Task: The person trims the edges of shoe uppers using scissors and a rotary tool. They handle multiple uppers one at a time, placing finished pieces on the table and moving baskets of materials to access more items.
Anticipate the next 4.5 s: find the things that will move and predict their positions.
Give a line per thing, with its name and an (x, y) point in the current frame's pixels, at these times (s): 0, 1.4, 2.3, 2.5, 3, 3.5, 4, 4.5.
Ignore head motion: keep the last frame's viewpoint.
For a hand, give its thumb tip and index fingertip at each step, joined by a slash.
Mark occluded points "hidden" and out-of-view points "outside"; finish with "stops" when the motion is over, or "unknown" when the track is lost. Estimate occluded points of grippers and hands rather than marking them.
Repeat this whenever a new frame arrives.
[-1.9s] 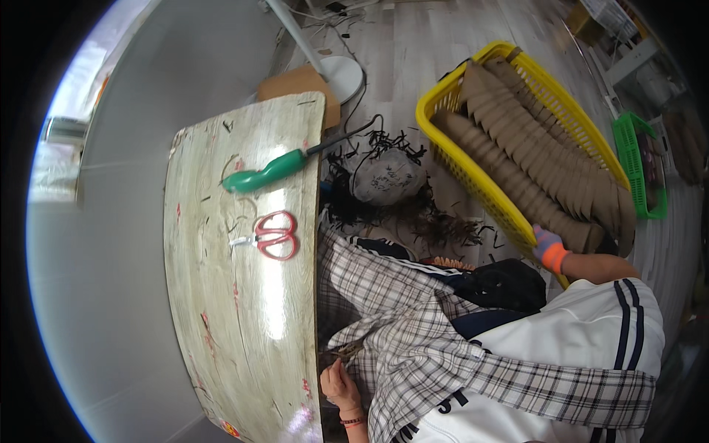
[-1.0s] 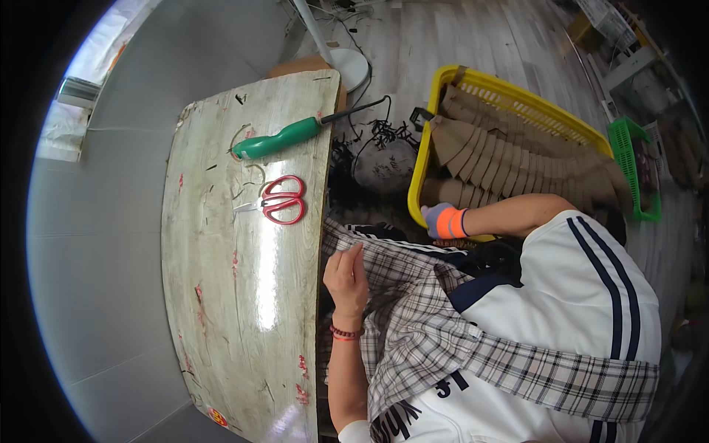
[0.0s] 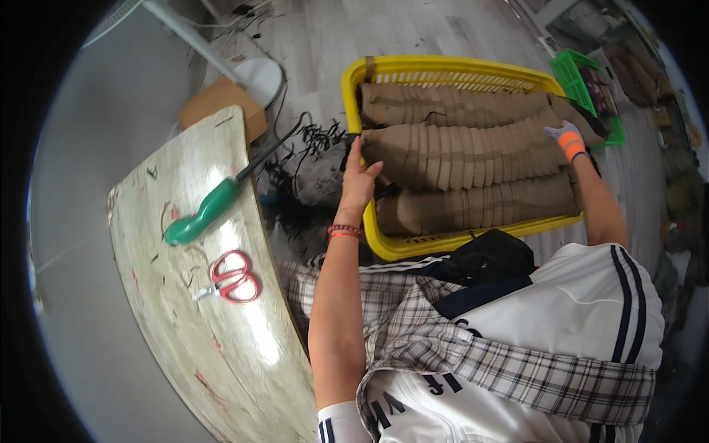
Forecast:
long stack of brown shoe uppers: (471, 155) (471, 155) (455, 157) (376, 123) (176, 393) (190, 403) (196, 399) (185, 400)
green electric cutter: (204, 213) (204, 213) (204, 213) (204, 213) (204, 213) (204, 213) (204, 213) (203, 194)
left hand: (381, 163)/(357, 137) (395, 174)/(383, 181) (378, 220)/(375, 208) (269, 284)/(249, 268) outside outside outside (270, 442)/(273, 438)
right hand: (542, 126)/(552, 125) (565, 145)/(554, 150) (602, 129)/(590, 123) (581, 65)/(560, 49) (168, 330)/(161, 310) (194, 357)/(194, 315) (169, 292)/(159, 274) (191, 198)/(171, 179)

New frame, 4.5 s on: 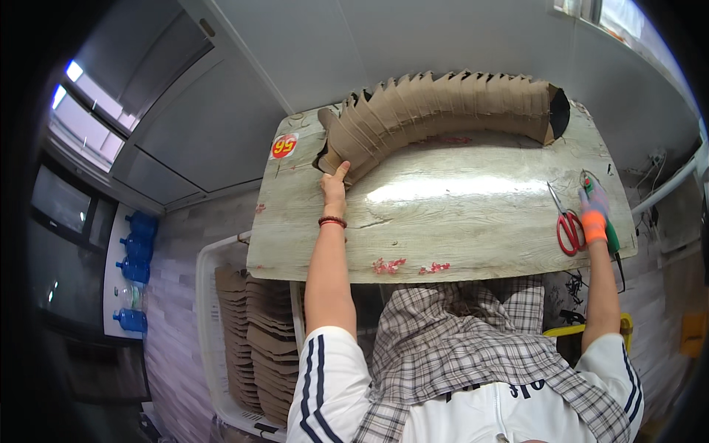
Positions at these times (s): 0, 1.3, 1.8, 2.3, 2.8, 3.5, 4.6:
long stack of brown shoe uppers: (438, 105) (469, 113) stops
green electric cutter: (598, 210) (594, 237) (563, 277) (561, 280) (555, 284) (525, 262) (534, 231)
brown shoe upper: hidden (380, 183) (465, 207) (472, 208) (482, 210) (469, 177) (423, 144)
brown shoe upper: hidden (359, 214) (432, 228) (441, 231) (449, 228) (445, 204) (401, 148)
brown shoe upper: hidden (341, 245) (410, 250) (414, 251) (426, 250) (431, 238) (386, 208)
left hand: (345, 163)/(341, 169) (296, 244)/(307, 230) (371, 230)/(390, 221) (380, 228)/(398, 220) (392, 224)/(410, 217) (421, 264)/(414, 234) (401, 271)/(392, 256)
right hand: (578, 189)/(591, 176) (583, 246)/(585, 239) (554, 287)/(570, 271) (550, 290)/(565, 273) (544, 295)/(559, 279) (506, 281)/(520, 258) (516, 245)/(522, 235)

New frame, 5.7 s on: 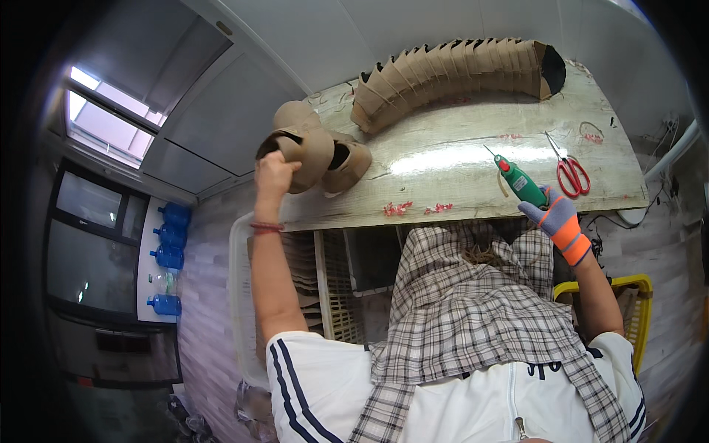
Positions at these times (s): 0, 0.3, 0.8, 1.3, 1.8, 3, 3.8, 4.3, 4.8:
green electric cutter: (523, 186) (523, 179) (535, 190) (536, 201) (532, 205) (512, 173) (521, 142) (523, 169) (518, 177)
brown shoe upper: (299, 120) (295, 91) (423, 126) (445, 137) (446, 144) (435, 88) (443, 74) (334, 128) (338, 135)
brown shoe upper: (299, 150) (280, 131) (393, 163) (410, 168) (411, 174) (421, 137) (439, 148) (330, 145) (371, 135)
left hand: (294, 161)/(288, 157) (245, 147)/(253, 132) (345, 155)/(359, 142) (370, 158)/(385, 145) (370, 160)/(385, 148) (444, 187)/(442, 179) (426, 222)/(436, 206) (340, 156)/(328, 159) (316, 138)/(328, 124)
right hand: (520, 207)/(535, 195) (523, 207)/(537, 184) (535, 216)/(550, 195) (538, 226)/(552, 204) (534, 232)/(547, 206) (508, 203)/(521, 185) (524, 167)/(527, 172) (524, 189)/(531, 190) (519, 205)/(534, 178)

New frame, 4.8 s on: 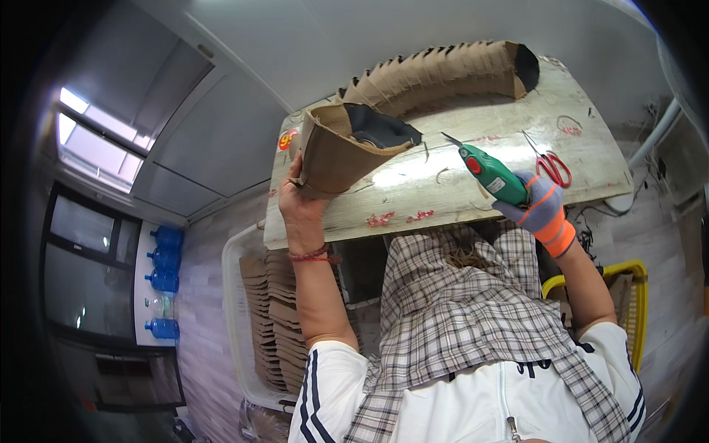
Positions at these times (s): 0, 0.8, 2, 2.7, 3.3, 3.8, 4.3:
long stack of brown shoe uppers: (438, 74) (438, 74) (438, 74) (438, 74) (438, 74) (423, 74) (448, 71)
green electric cutter: (494, 177) (504, 202) (483, 162) (510, 167) (524, 179) (517, 177) (487, 180)
brown shoe upper: (317, 151) (324, 164) (324, 164) hidden hidden hidden hidden
brown shoe upper: (346, 150) (412, 166) (398, 136) (307, 139) (285, 142) (288, 136) (288, 136)
left hand: (293, 156)/(303, 142) (363, 163)/(373, 153) (431, 187)/(430, 183) (348, 179)/(337, 179) (296, 152)/(283, 146) (352, 127)/(350, 125) (336, 178)/(326, 167)
right hand: (498, 205)/(510, 176) (509, 227)/(521, 206) (482, 191)/(492, 181) (508, 187)/(517, 191) (524, 195)/(535, 198) (520, 197)/(528, 198) (489, 206)/(503, 193)

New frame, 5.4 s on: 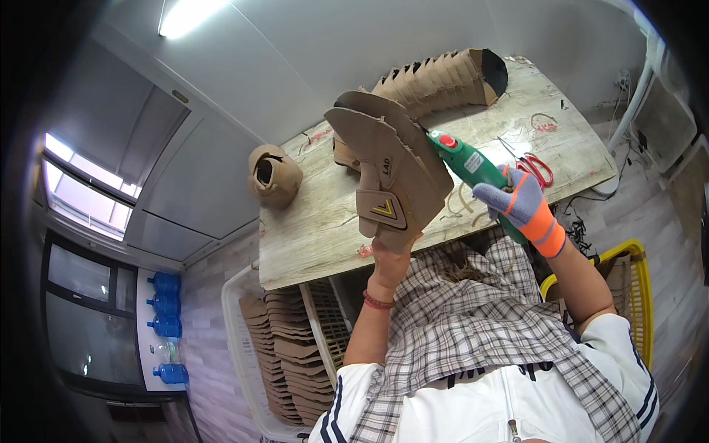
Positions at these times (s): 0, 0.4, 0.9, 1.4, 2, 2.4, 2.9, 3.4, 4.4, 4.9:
green electric cutter: (470, 163) (499, 195) (488, 213) (478, 216) (485, 191) (470, 202) (461, 192) (471, 169) (488, 202) (485, 204)
brown shoe upper: (393, 122) (389, 183) (393, 181) (399, 180) (341, 187) (325, 227) (323, 220) stops
brown shoe upper: (393, 183) (361, 216) (370, 220) (376, 218) (335, 208) (299, 196) (381, 171) (391, 155) (374, 191) (389, 189)
left hand: (418, 235)/(416, 228) (313, 211)/(327, 198) (328, 215)/(337, 204) (336, 209)/(347, 198) (350, 224)/(344, 216) (315, 210)/(309, 206) (379, 196)/(372, 178) (422, 211)/(417, 205) (328, 199)/(334, 190) (349, 186)/(357, 175)
right hand: (476, 192)/(482, 191) (507, 220)/(514, 194) (498, 237)/(506, 212) (487, 243)/(494, 217) (485, 224)/(495, 199) (475, 231)/(484, 208) (467, 227)/(476, 204) (475, 200)/(484, 193) (495, 227)/(504, 203) (492, 228)/(501, 206)

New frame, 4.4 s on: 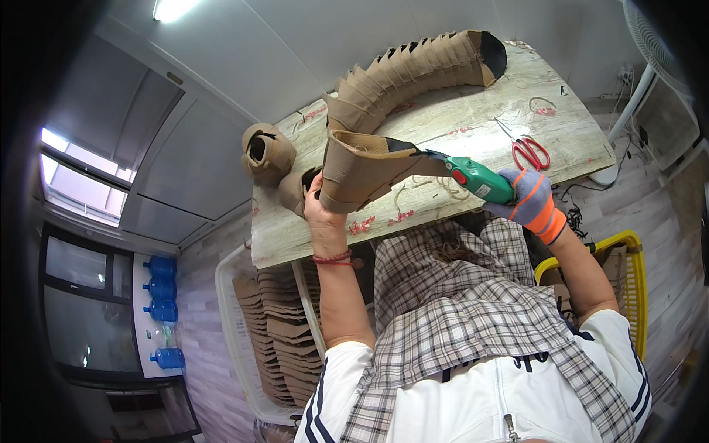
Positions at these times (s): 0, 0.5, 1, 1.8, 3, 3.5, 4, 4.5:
long stack of brown shoe uppers: (412, 69) (412, 69) (412, 69) (412, 69) (399, 64) (428, 65) stops
green electric cutter: (481, 181) (478, 181) (460, 175) (495, 164) (507, 168) (491, 172) (480, 176) (475, 174)
brown shoe upper: (297, 192) (297, 192) (297, 192) (306, 206) hidden hidden hidden hidden
brown shoe upper: (366, 168) (380, 165) (369, 147) (293, 200) (257, 143) stops
small bunch of brown shoe uppers: hidden hidden hidden hidden (354, 112) (354, 130) (340, 145) (316, 171)
left hand: (318, 177)/(324, 167) (339, 162)/(347, 151) (336, 149)/(344, 133) (312, 220)/(307, 221) (341, 135)/(339, 135) (353, 158)/(345, 149) (342, 183)/(332, 171) (298, 189)/(291, 177)
right hand: (487, 205)/(498, 182) (485, 207)/(494, 184) (464, 206)/(473, 177) (500, 191)/(506, 177) (507, 191)/(514, 181) (492, 197)/(503, 186) (481, 201)/(496, 181) (478, 198)/(493, 179)

